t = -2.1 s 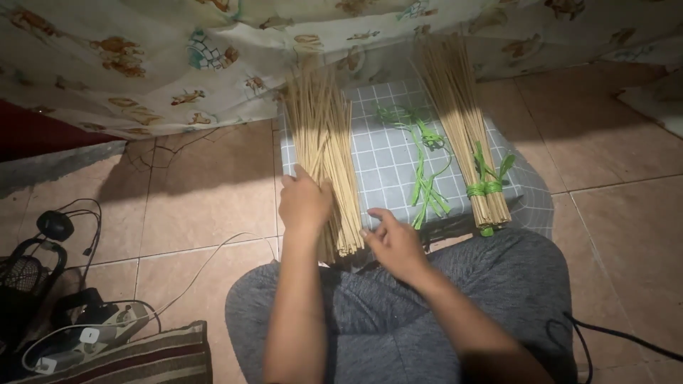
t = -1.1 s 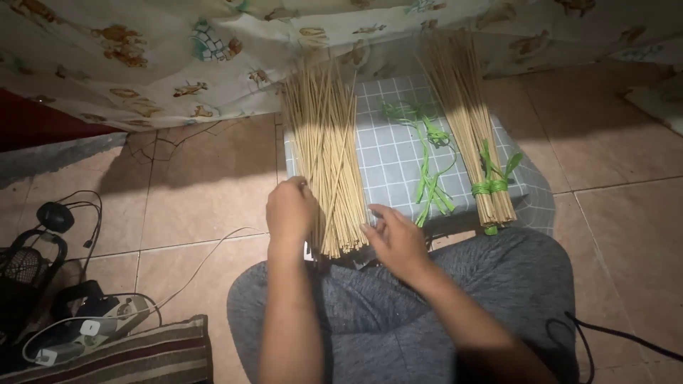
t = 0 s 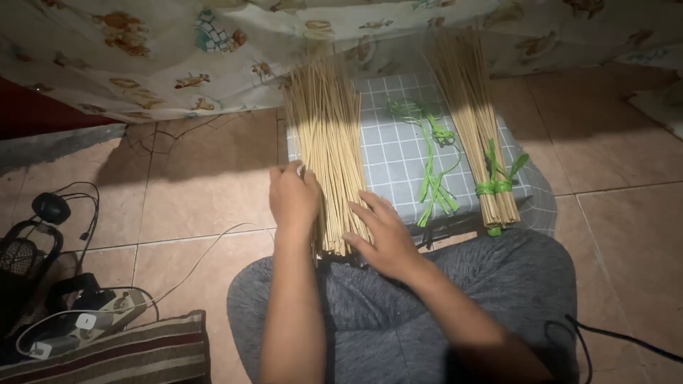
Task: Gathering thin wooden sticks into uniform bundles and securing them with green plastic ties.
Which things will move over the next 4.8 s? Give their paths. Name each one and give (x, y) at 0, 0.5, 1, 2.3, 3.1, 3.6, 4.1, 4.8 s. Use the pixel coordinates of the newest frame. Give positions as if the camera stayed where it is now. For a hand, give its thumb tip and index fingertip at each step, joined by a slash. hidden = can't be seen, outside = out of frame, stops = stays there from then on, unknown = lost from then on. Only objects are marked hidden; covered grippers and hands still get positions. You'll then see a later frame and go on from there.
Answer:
bundle of wooden sticks: (467, 130) (467, 130) (467, 130) (486, 133) (337, 145) (328, 145) (319, 142) (330, 142)
green plastic tie: (486, 189) (486, 189) (486, 189) (517, 196) (371, 236) (373, 240) (372, 237) (380, 245)
left hand: (308, 173)/(300, 166) (320, 170)/(308, 162) (320, 176)/(311, 173) (372, 168)/(369, 153) (370, 182)/(368, 172) (377, 181)/(371, 172) (370, 177)/(366, 169) (378, 188)/(381, 169)
right hand: (344, 236)/(350, 205) (347, 233)/(357, 206) (354, 233)/(357, 204) (539, 215)/(531, 185) (395, 241)/(402, 213) (394, 239)/(391, 240) (393, 237)/(389, 240) (391, 248)/(409, 267)

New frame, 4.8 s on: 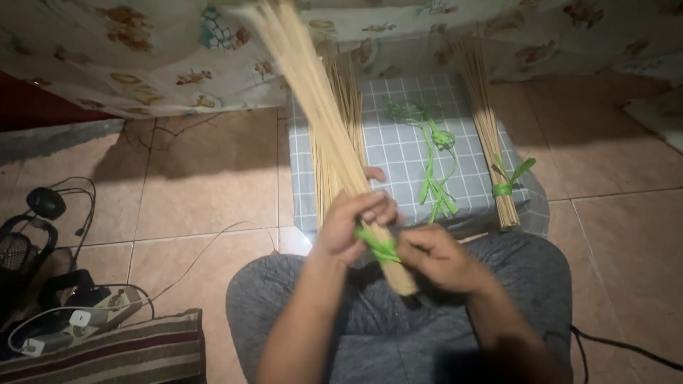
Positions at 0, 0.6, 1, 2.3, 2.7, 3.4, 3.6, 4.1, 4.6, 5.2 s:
pile of loose wooden sticks: (341, 133) (341, 133) (341, 133) (341, 133) (341, 133) (352, 153) (355, 152) (357, 149) (353, 139) (353, 139)
bundle of wooden sticks: (334, 144) (275, 144) (276, 130) (339, 154) (392, 147) (378, 152) hidden hidden hidden hidden
bundle of wooden sticks: (486, 130) (486, 130) (486, 130) (486, 130) (486, 130) (486, 130) (486, 130) (495, 133) (497, 122) (321, 145)
green plastic tie: (382, 247) (370, 242) (388, 265) (438, 142) stops
green plastic tie: (503, 187) (503, 187) (503, 187) (503, 187) (503, 187) (503, 187) (503, 187) (509, 183) (522, 197) (370, 243)
left hand: (382, 190)/(384, 172) (346, 184)/(353, 143) (371, 194)/(381, 175) (389, 194)/(388, 184) (345, 168)/(321, 157) (345, 189)/(322, 176) (340, 188)/(321, 179) (338, 185)/(319, 167) (366, 173)/(354, 161) (355, 182)/(354, 169)
right hand: (393, 251)/(410, 270) (492, 178)/(444, 163) (368, 257)/(362, 239) (367, 258)/(368, 221) (402, 222)/(402, 212) (375, 210)/(387, 187) (373, 207)/(382, 180) (486, 183)/(494, 171) (506, 217)/(525, 195) (389, 258)/(378, 231)

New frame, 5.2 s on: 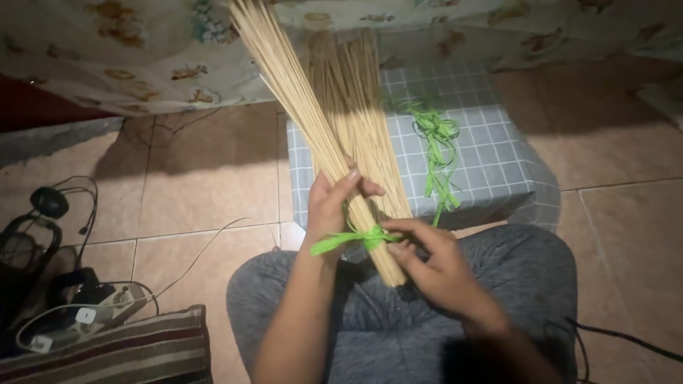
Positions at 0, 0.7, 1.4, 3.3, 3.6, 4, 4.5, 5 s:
bundle of wooden sticks: (318, 139) (300, 149) (295, 144) (260, 148) (255, 135) (173, 183) (258, 124) (329, 134)
green plastic tie: (370, 238) (371, 249) (372, 243) (377, 233) (384, 243) (484, 197) (462, 135) (496, 127)
left hand: (356, 175)/(355, 162) (336, 168)/(346, 162) (353, 167)/(353, 157) (335, 170)/(337, 149) (354, 179)/(361, 163) (254, 167)/(253, 157) (350, 169)/(355, 162) (384, 180)/(378, 175)
right hand: (391, 252)/(380, 225) (394, 245)/(389, 240) (387, 239)/(384, 234) (530, 379)/(529, 375) (360, 253)/(373, 233) (463, 173)/(471, 172) (481, 139)/(477, 141) (364, 256)/(364, 240)

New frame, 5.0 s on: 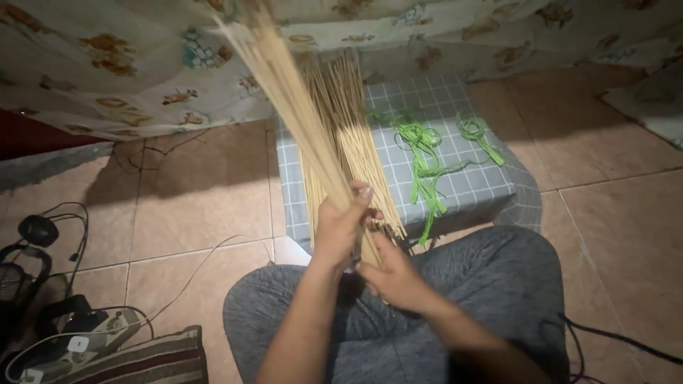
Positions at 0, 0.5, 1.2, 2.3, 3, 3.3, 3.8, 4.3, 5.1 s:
pile of loose wooden sticks: (350, 149) (350, 149) (331, 155) (341, 156) stops
bundle of wooden sticks: (315, 149) (364, 154) hidden hidden hidden hidden hidden hidden hidden
bunch of green plastic ties: (426, 173) (426, 173) (426, 173) (426, 173) (426, 173) (421, 160) (422, 172) stops
left hand: (369, 191)/(364, 186) (322, 180)/(301, 167) (331, 194)/(311, 180) (333, 189)/(299, 181) (334, 184)/(297, 173) (335, 188)/(296, 170) (333, 190)/(295, 170) (337, 193)/(307, 177) (325, 186)/(308, 178)
right hand: (355, 266)/(355, 250) (378, 226)/(379, 213) (356, 217)/(366, 192) (453, 176)/(452, 162) (399, 154)/(398, 132) (374, 145)/(384, 130) (374, 213)/(378, 194) (357, 230)/(367, 200) (344, 246)/(343, 212)

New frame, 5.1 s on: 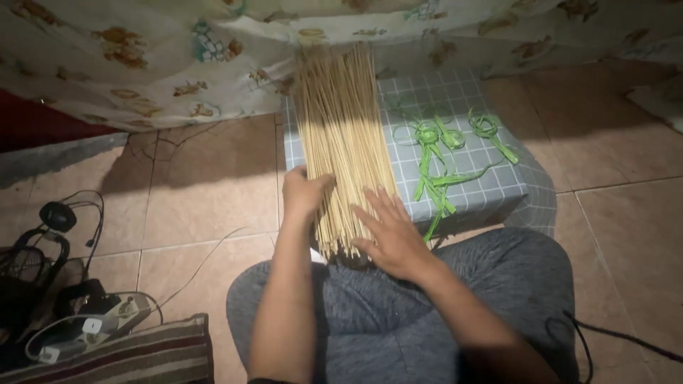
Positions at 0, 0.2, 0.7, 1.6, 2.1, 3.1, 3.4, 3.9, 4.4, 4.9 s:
handful of wooden sticks: hidden (307, 151) (307, 151) (302, 149) (296, 153) (279, 140) (273, 128) (232, 116) (267, 108) (263, 110)
left hand: (332, 179)/(316, 172) (326, 179)/(306, 166) (329, 179)/(313, 165) (322, 162)/(311, 162) (323, 173)/(316, 179) (304, 159)/(304, 161) (306, 149)/(297, 139) (283, 136)/(273, 128) (301, 144)/(299, 140) (315, 142)/(309, 160)

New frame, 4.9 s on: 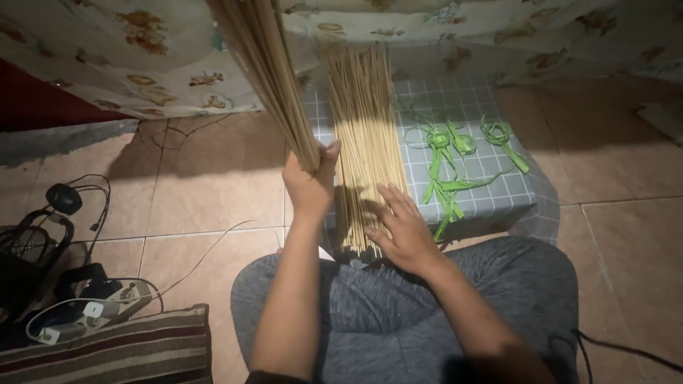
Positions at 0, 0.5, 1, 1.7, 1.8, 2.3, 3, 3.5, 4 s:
handful of wooden sticks: (286, 105) (299, 102) (285, 104) (310, 139) (312, 138) (328, 147) (337, 155) (339, 146) (308, 138)
left hand: (334, 139)/(327, 157) (342, 151)/(336, 144) (328, 149)/(328, 145) (353, 169)/(357, 173) (353, 170)/(358, 175) (364, 177)/(363, 179) (372, 183)/(369, 180) (375, 178)/(372, 171) (351, 164)/(349, 160)
right hand: (363, 231)/(364, 203) (363, 232)/(364, 204) (375, 222)/(385, 201) (395, 214)/(392, 188) (396, 217)/(394, 191) (387, 216)/(386, 190) (389, 214)/(390, 189) (386, 217)/(384, 195) (391, 212)/(395, 196)

